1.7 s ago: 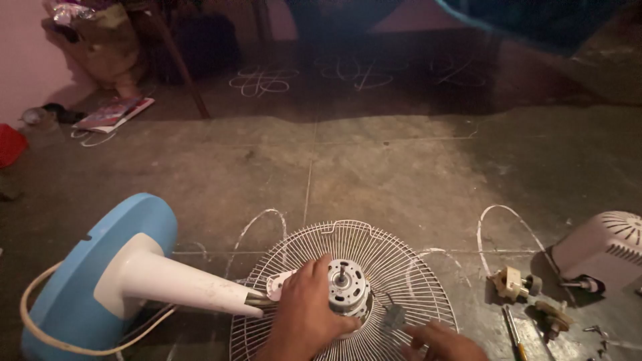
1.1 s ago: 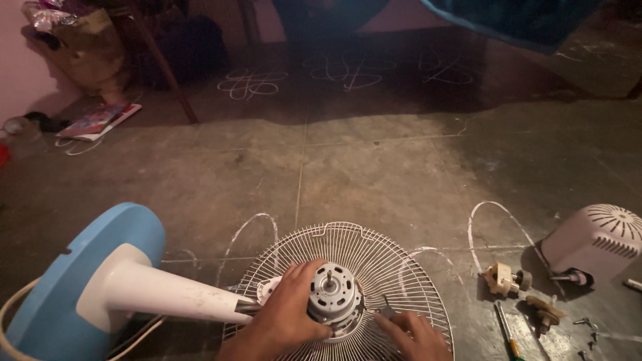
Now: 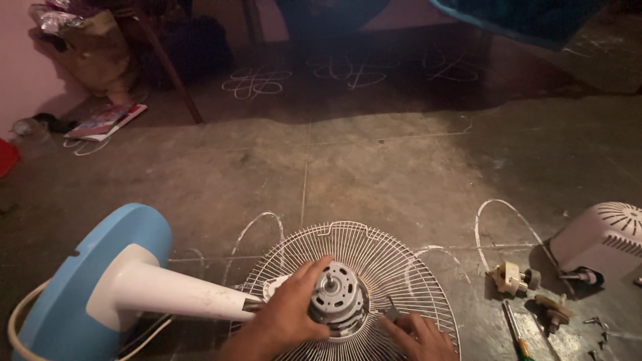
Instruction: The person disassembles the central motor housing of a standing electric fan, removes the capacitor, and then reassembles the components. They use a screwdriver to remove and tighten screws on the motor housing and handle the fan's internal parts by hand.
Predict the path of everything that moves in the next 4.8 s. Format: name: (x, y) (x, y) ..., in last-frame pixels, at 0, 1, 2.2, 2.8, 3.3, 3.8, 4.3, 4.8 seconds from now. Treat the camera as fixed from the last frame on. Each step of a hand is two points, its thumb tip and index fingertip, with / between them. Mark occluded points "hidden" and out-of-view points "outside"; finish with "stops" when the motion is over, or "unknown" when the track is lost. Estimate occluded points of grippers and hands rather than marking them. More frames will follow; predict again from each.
small dark gray capacitor: (391, 315) hidden hidden hidden (390, 333) (390, 333) (390, 333) hidden
left hand: (330, 336)/(330, 255) (314, 335)/(311, 261) (337, 332)/(317, 269) (336, 337)/(320, 268) (316, 337)/(321, 266) (299, 276)/(293, 288) (353, 287)/(306, 230) (346, 265)/(402, 249)
right hand: (394, 347)/(382, 315) (361, 326)/(352, 303) (343, 329)/(335, 320) (341, 331)/(332, 322) (343, 357)/(329, 323) (449, 358)/(447, 315) (548, 282)/(536, 264) outside/(606, 268)

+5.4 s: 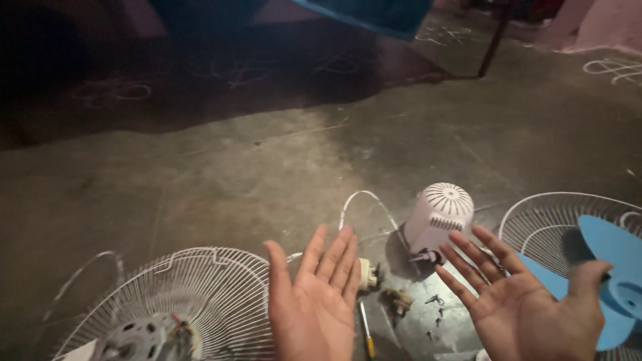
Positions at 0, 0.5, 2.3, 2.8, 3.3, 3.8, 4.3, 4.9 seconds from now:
left hand: (266, 253)/(328, 230) (420, 274)/(414, 232) (462, 275)/(461, 245) (480, 274)/(471, 262) (392, 291)/(397, 276) (321, 303)/(305, 283) (232, 325)/(216, 288) outside/(43, 354)
right hand: (613, 261)/(476, 238) (516, 276)/(515, 291) unknown

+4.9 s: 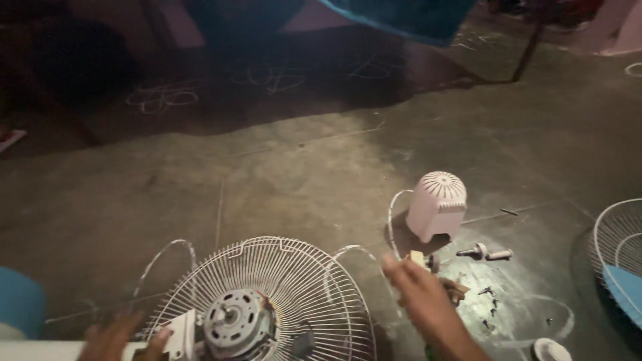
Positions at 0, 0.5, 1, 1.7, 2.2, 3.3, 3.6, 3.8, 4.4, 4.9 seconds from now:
blue and white fan body with motor and rear grille: (181, 336) (181, 336) (181, 336) (182, 330) (186, 325) (179, 327) (183, 314) (193, 307) stops
left hand: (145, 334)/(127, 310) (188, 332)/(171, 304) (212, 329)/(204, 290) (207, 326)/(190, 298) (191, 328)/(166, 326) (185, 326)/outside (187, 319)/(135, 356) (189, 316)/(145, 332) (190, 309)/(154, 313) outside
right hand: (390, 263)/(389, 277) (331, 359)/(326, 286) (331, 346)/(326, 288) (353, 330)/(326, 285) (354, 326)/(323, 284) outside/(328, 285) outside/(332, 301) outside/(335, 320) (361, 358)/(353, 338) outside

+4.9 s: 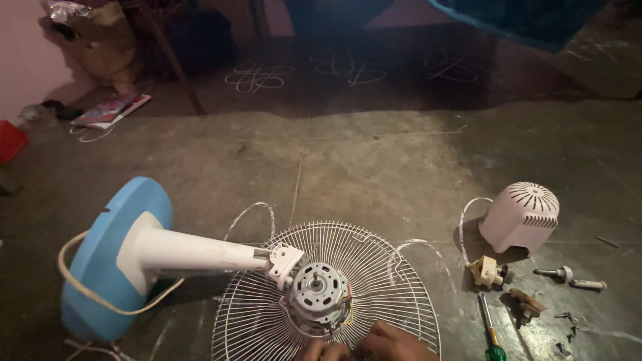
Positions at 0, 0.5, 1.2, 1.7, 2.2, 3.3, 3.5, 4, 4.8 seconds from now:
cream plastic gearbox with gray wheel: (488, 273) (488, 273) (488, 273) (488, 273) (488, 273) (494, 279) (491, 279) (494, 268) (398, 320)
right hand: (370, 358)/(357, 345) (364, 342)/(363, 340) (367, 340)/(365, 334) (388, 321)/(389, 308) (584, 237)/(532, 260) (594, 241)/(536, 258) (598, 241)/(536, 257) (539, 244)/(516, 249) (423, 329)/(406, 295)

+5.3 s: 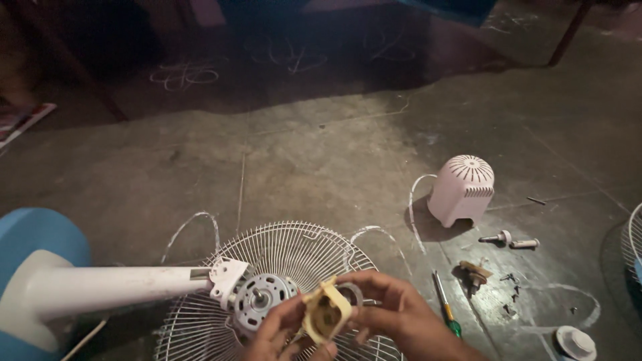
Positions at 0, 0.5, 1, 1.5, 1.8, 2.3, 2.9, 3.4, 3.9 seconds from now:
cream plastic gearbox with gray wheel: (328, 311) (331, 314) (321, 326) (313, 324) (317, 325) (313, 317) (286, 289) (249, 273) (256, 274)
left hand: (324, 344)/(306, 296) (324, 337)/(311, 300) (319, 338)/(304, 308) (300, 331)/(298, 298) (309, 328)/(298, 296) (313, 327)/(295, 299) (302, 323)/(276, 275) (269, 304)/(247, 258) (278, 300)/(258, 259)
right hand: (351, 316)/(333, 286) (353, 315)/(338, 283) (350, 329)/(333, 293) (352, 330)/(331, 290) (348, 325)/(332, 296) (339, 312)/(336, 297) (313, 289)/(301, 274) (275, 282)/(259, 256) (272, 289)/(261, 243)

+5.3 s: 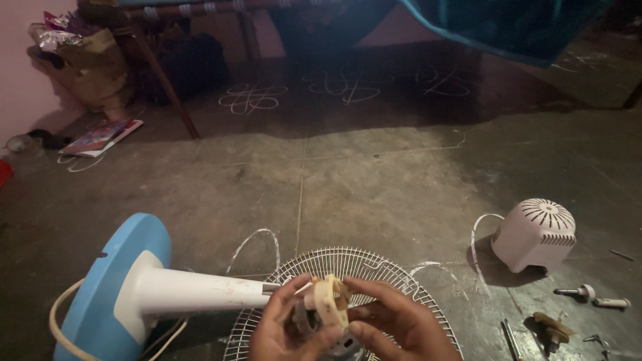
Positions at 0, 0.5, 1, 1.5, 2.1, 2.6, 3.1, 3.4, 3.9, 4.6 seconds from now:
cream plastic gearbox with gray wheel: (325, 303) (322, 298) (323, 297) (332, 306) (334, 307) (340, 311) (338, 322) stops
left hand: (335, 323)/(312, 276) (311, 312)/(299, 274) (319, 307)/(287, 271) (341, 322)/(307, 284) (308, 296)/(301, 287) (310, 298)/(305, 291) (281, 287)/(272, 282) (259, 317)/(225, 280) (244, 324)/(235, 275) (232, 319)/(240, 289)
right hand: (354, 328)/(344, 279) (353, 336)/(341, 287) (353, 333)/(346, 304) (353, 342)/(350, 315) (348, 341)/(362, 293) (346, 344)/(352, 278) outside/(357, 293) outside/(381, 286) outside/(414, 359) outside/(412, 330)

